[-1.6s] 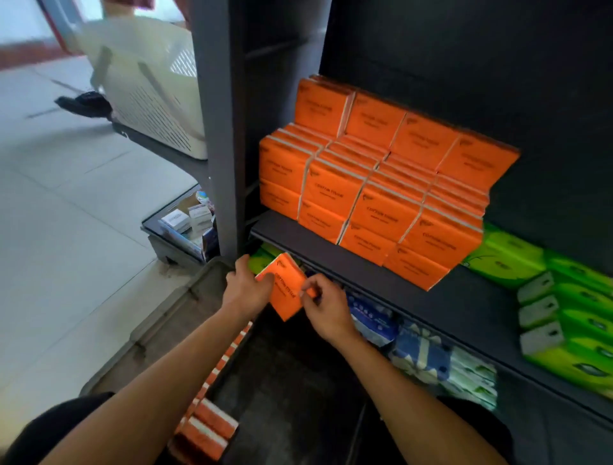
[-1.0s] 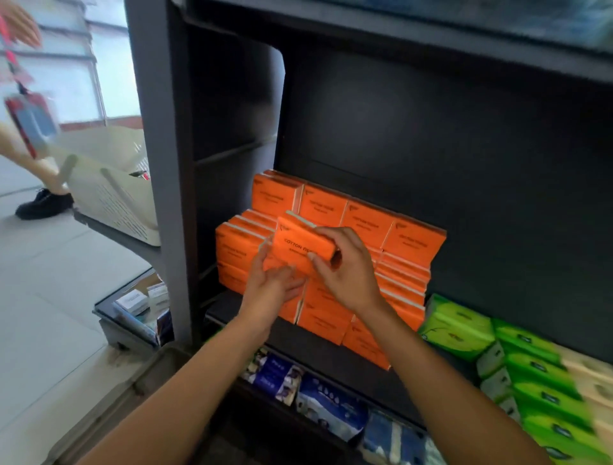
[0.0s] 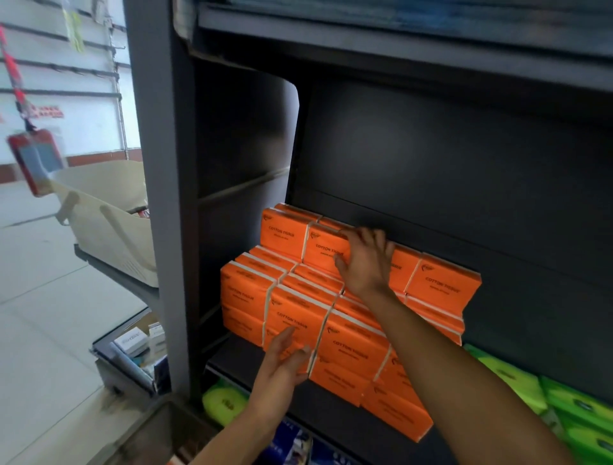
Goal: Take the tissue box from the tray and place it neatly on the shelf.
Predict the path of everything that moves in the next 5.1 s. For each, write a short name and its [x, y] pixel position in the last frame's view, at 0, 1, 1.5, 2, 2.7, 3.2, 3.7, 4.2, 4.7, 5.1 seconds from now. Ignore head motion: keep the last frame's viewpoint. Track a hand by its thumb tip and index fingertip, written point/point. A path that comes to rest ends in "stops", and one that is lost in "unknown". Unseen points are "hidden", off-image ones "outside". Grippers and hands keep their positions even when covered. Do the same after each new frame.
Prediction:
orange tissue pack: outside outside outside outside outside outside [362, 358] [389, 278] [381, 274] [380, 272]
left hand: [307, 340]/[296, 324] outside [228, 458]/outside [244, 455]/[252, 454] [247, 455]/outside outside/[253, 426] [346, 378]/[314, 338] [328, 382]/[300, 351] [310, 402]/[287, 371] [289, 417]/[294, 403]
right hand: [337, 254]/[344, 227] outside outside outside outside outside [375, 368]/[377, 332] [399, 288]/[397, 262] [393, 280]/[397, 255] [380, 284]/[388, 255]

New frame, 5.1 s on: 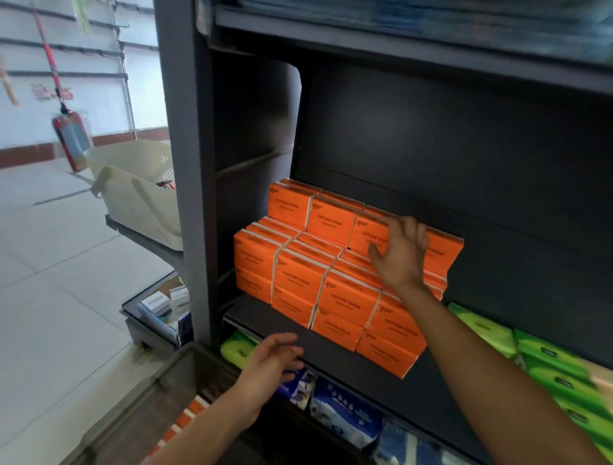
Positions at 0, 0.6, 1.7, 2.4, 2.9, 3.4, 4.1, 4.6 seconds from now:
orange tissue pack: outside outside outside [247, 428] [326, 387] [426, 279] [426, 258] [431, 257]
left hand: [293, 349]/[297, 339] [225, 376]/[232, 382] [253, 379]/[264, 366] [243, 397]/[238, 383] [296, 386]/[299, 382] [374, 333]/[363, 309] [341, 382]/[329, 361] [330, 382]/[334, 375]
right hand: [371, 246]/[379, 221] [217, 450]/[214, 447] outside [264, 452]/[265, 447] [342, 405]/[343, 379] [433, 283]/[439, 260] [435, 262]/[435, 239] [421, 267]/[433, 243]

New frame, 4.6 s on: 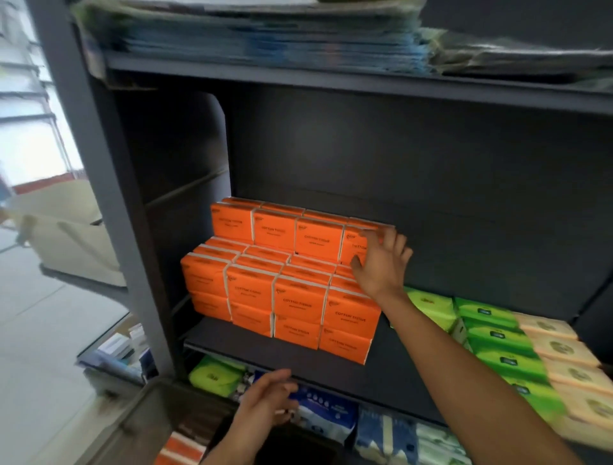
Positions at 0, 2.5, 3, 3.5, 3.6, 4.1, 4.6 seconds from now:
orange tissue pack: hidden [175, 464] outside outside outside [229, 381] [220, 291]
left hand: [288, 384]/[292, 376] [239, 378]/[243, 382] [238, 382]/[248, 379] [233, 391]/[244, 387] [225, 390]/[237, 385] [217, 378]/[201, 356] [199, 338]/[182, 313]
right hand: [356, 259]/[364, 235] outside/[176, 464] unknown

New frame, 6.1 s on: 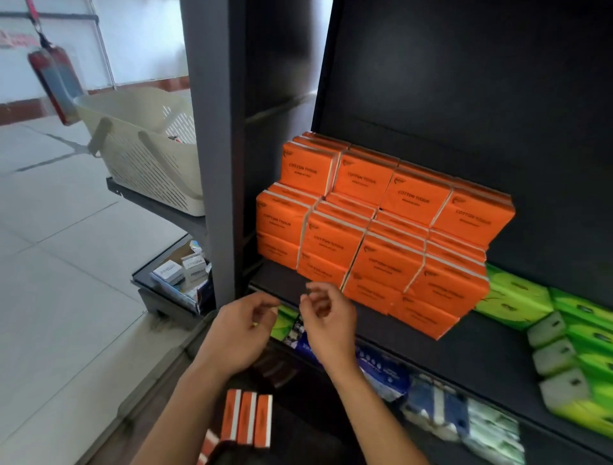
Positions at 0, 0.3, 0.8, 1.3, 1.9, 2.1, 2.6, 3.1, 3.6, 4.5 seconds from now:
orange tissue pack: [262, 420] [262, 420] [263, 419] [267, 414] [287, 342] [301, 310] [341, 224] [352, 185] stops
left hand: [275, 311]/[284, 305] [283, 311]/[292, 309] [292, 311]/[303, 308] [293, 308]/[304, 305] [281, 332]/[276, 290] [300, 321]/[264, 289] [321, 302]/[287, 258] [318, 297]/[289, 259] [300, 282]/[286, 258] [282, 290]/[285, 278]
right hand: [305, 297]/[305, 288] [281, 400]/[280, 390] [254, 458]/[252, 431] [262, 443]/[259, 430] [299, 359]/[302, 358] [320, 327]/[329, 316] [357, 243]/[363, 220] [366, 192]/[364, 169] [365, 186]/[375, 159] [245, 407]/[248, 386]

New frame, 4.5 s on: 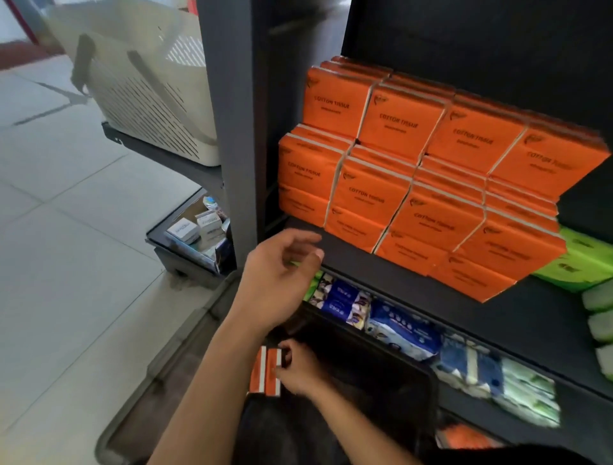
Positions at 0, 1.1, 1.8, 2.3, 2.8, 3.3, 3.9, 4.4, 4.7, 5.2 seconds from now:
orange tissue pack: [273, 372] [283, 372] [289, 336] [331, 271] [388, 223] [493, 140] [468, 148] stops
left hand: [318, 251]/[322, 238] [315, 248]/[322, 241] [317, 260]/[326, 251] [316, 268]/[285, 244] [356, 250]/[341, 211] [355, 246]/[343, 204] [361, 252]/[327, 201] [361, 249]/[338, 203] [347, 241]/[359, 232] [293, 227]/[305, 228]
right hand: [274, 367]/[275, 346] [269, 413]/[271, 390] [299, 342]/[292, 333] [354, 291]/[349, 285] [407, 248]/[425, 197] [509, 160]/[526, 120] [488, 160]/[492, 120] [483, 160]/[501, 115] [468, 162]/[478, 140] [309, 309]/[310, 308]

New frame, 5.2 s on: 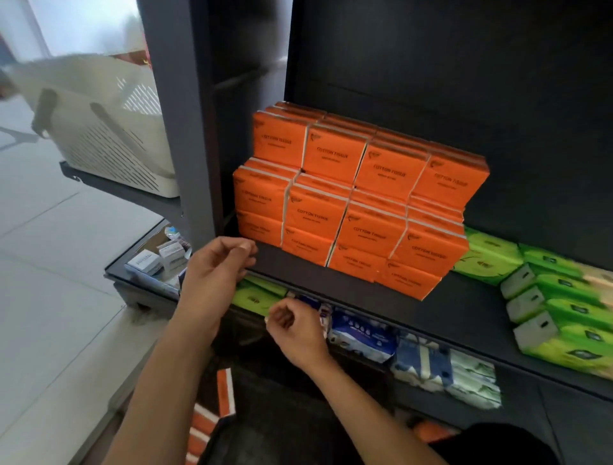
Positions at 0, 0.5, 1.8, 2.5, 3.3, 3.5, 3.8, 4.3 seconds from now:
orange tissue pack: [225, 392] [223, 389] [249, 381] [291, 290] [412, 237] [456, 214] [466, 188] [452, 188]
left hand: [245, 244]/[255, 245] [250, 250]/[259, 252] [256, 260]/[263, 261] [257, 263]/[249, 267] [378, 253]/[371, 239] [417, 240]/[406, 209] [414, 207]/[408, 176] [392, 220]/[390, 191]
right hand: [269, 320]/[269, 319] [223, 415]/[220, 399] [260, 389]/[257, 383] [313, 298]/[310, 293] [418, 244]/[419, 209] [461, 219]/[464, 190] [474, 198]/[474, 171] [461, 198]/[462, 165]

